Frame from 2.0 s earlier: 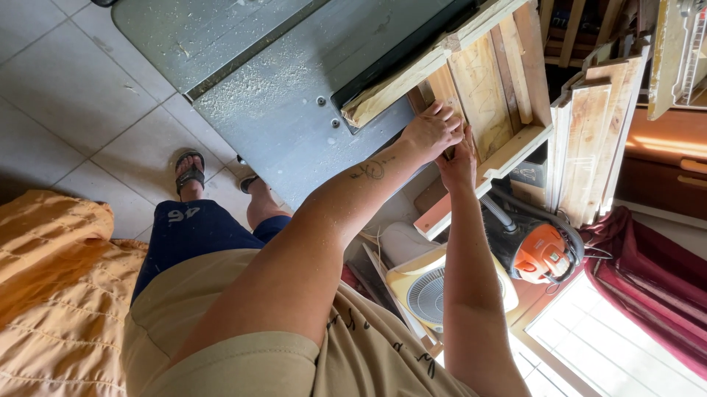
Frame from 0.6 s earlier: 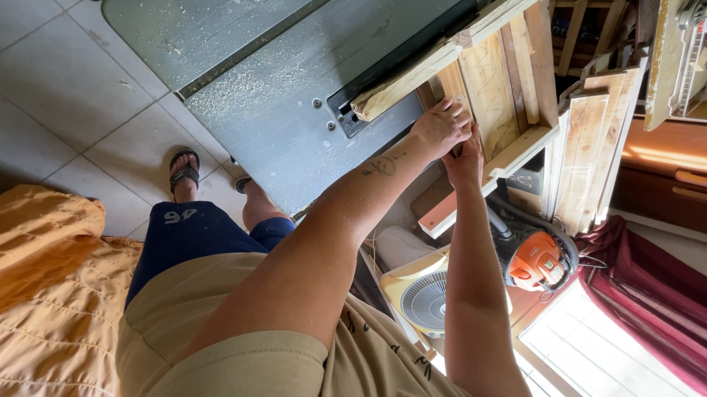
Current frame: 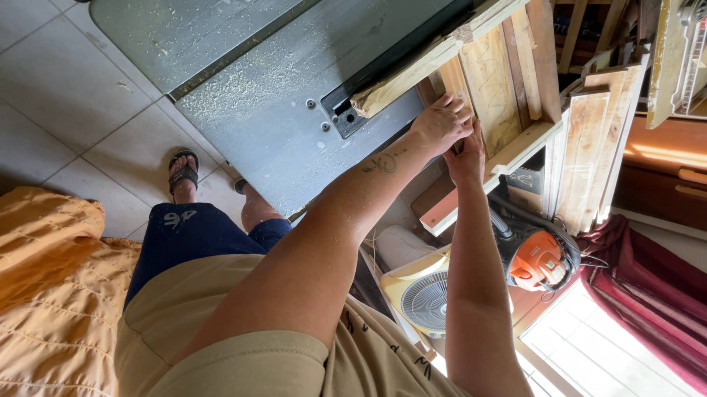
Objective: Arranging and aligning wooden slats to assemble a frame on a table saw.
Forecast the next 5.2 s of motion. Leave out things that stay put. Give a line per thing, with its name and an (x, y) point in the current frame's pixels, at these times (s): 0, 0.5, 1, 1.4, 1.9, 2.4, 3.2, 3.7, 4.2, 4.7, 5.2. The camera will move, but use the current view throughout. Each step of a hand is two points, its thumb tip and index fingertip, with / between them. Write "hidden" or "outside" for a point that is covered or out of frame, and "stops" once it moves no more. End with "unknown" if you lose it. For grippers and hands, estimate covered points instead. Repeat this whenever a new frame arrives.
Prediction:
wooden slat frame: (484, 90) (487, 88) (490, 87) (493, 86) (494, 83) (496, 81) (501, 77) (507, 71) (497, 85) (450, 171) (428, 298)
left hand: (449, 129)/(466, 125) (455, 129)/(470, 125) (463, 126)/(477, 119) (460, 124)/(476, 120) (464, 121)/(478, 117) (467, 117)/(483, 112) (475, 107)/(488, 106) (477, 104)/(491, 102) (465, 125)/(484, 114) (425, 230)/(434, 209) (324, 357)/(351, 310)
right hand: (437, 141)/(455, 124) (439, 140)/(457, 122) (441, 138)/(458, 123) (443, 138)/(462, 119) (446, 136)/(463, 115) (447, 132)/(465, 112) (455, 126)/(469, 107) (460, 121)/(474, 102) (447, 134)/(463, 116) (426, 210)/(433, 210) (393, 288)/(404, 295)

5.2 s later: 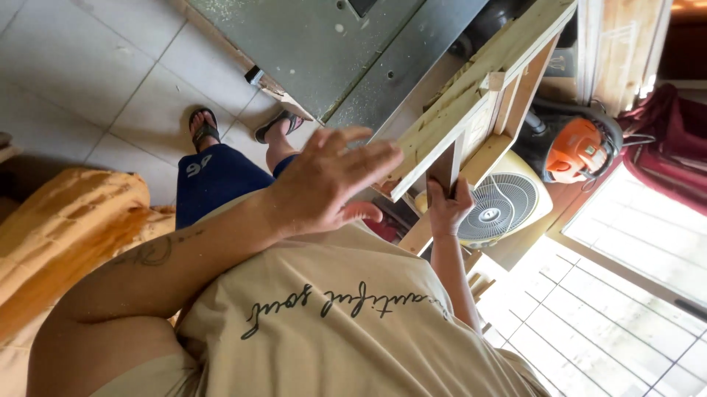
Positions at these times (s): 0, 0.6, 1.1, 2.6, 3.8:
wooden slat frame: (477, 127) (469, 264) (481, 312) (484, 304) (449, 304)
left hand: (384, 212)/(402, 158) (381, 317)/(382, 311) (416, 362)/(417, 363) (426, 359)/(432, 335) (419, 365)/(458, 279)
right hand: (430, 179)/(443, 184) (419, 225)/(428, 230) (420, 235)/(425, 239) (435, 272)/(433, 266) (398, 271)/(407, 284)

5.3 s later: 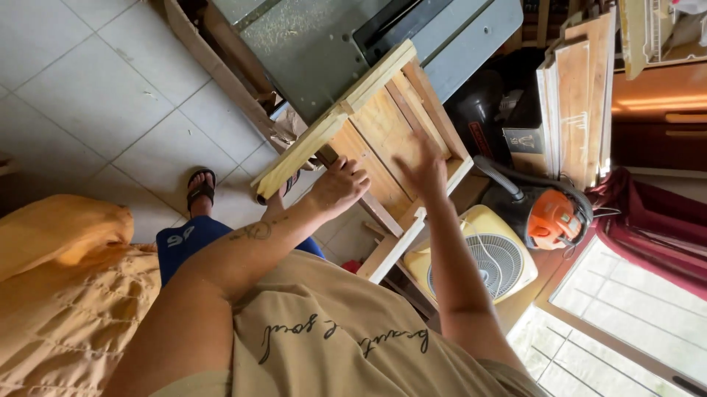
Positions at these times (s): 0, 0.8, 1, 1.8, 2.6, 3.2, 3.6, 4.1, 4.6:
wooden slat frame: (381, 149) (379, 138) (380, 136) (383, 128) (387, 120) (393, 111) (396, 106) (399, 102) (403, 97)
left hand: (363, 189)/(360, 189) (361, 179)/(365, 174) (361, 179)/(367, 172) (363, 169)/(368, 164) (368, 158)/(372, 154) (372, 147)/(375, 145) (375, 140)/(378, 140) (377, 137)/(382, 136) (380, 133)/(384, 132)
right hand: (391, 155)/(411, 129) (401, 98)/(440, 60) (401, 97)/(439, 62) (403, 88)/(444, 55) (408, 81)/(448, 48) (413, 74)/(453, 39) (416, 70)/(454, 33) (419, 67)/(456, 29) (423, 63)/(461, 26)

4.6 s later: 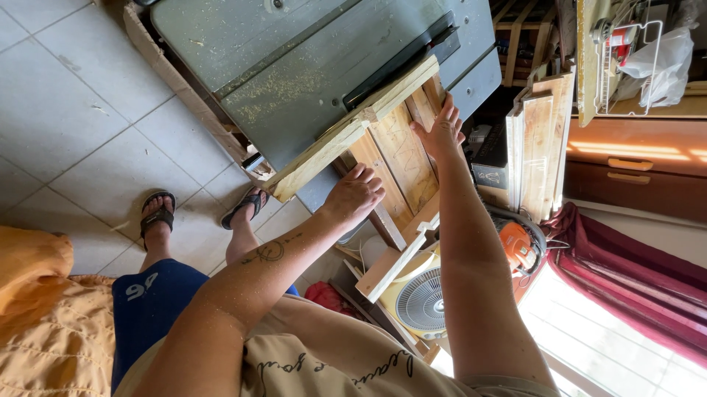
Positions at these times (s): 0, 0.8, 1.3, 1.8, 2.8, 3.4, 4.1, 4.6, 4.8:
wooden slat frame: (391, 160) (401, 151) (409, 147) (415, 141) (426, 135) (430, 129) (437, 120) (442, 115) (444, 112)
left hand: (368, 201)/(371, 200) (378, 194)/(380, 193) (385, 189)/(388, 187) (390, 183)/(393, 181) (405, 175)/(407, 174) (408, 176)/(414, 165) (414, 168)/(420, 159) (419, 162)/(425, 155) (421, 161)/(427, 152)
right hand: (410, 123)/(449, 92) (417, 117)/(457, 88) (424, 114)/(463, 85) (430, 110)/(469, 80) (441, 106)/(479, 75) (448, 98)/(490, 67) (453, 92)/(495, 60) (458, 88)/(500, 55) (460, 85)/(503, 53)

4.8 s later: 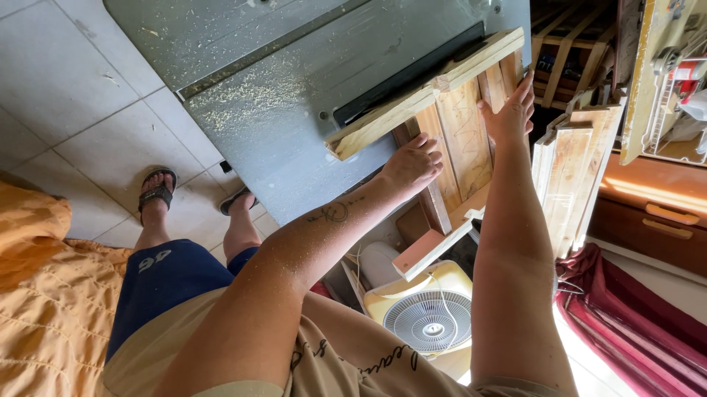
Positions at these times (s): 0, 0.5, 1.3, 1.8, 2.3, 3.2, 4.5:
wooden slat frame: (456, 130) (458, 129) (469, 121) (475, 115) (482, 109) (498, 101) (505, 94)
left hand: (421, 181)/(429, 172) (427, 172)/(429, 171) (443, 158)/(444, 157) (450, 153)/(452, 153) (458, 146)/(459, 145) (474, 138)/(473, 137) (467, 138)/(477, 130)
right hand: (481, 101)/(535, 73) (440, 130)/(479, 99) (440, 123)/(487, 89) (443, 121)/(493, 84) (450, 117)/(500, 79) (460, 109)/(513, 73) (473, 100)/(526, 65)

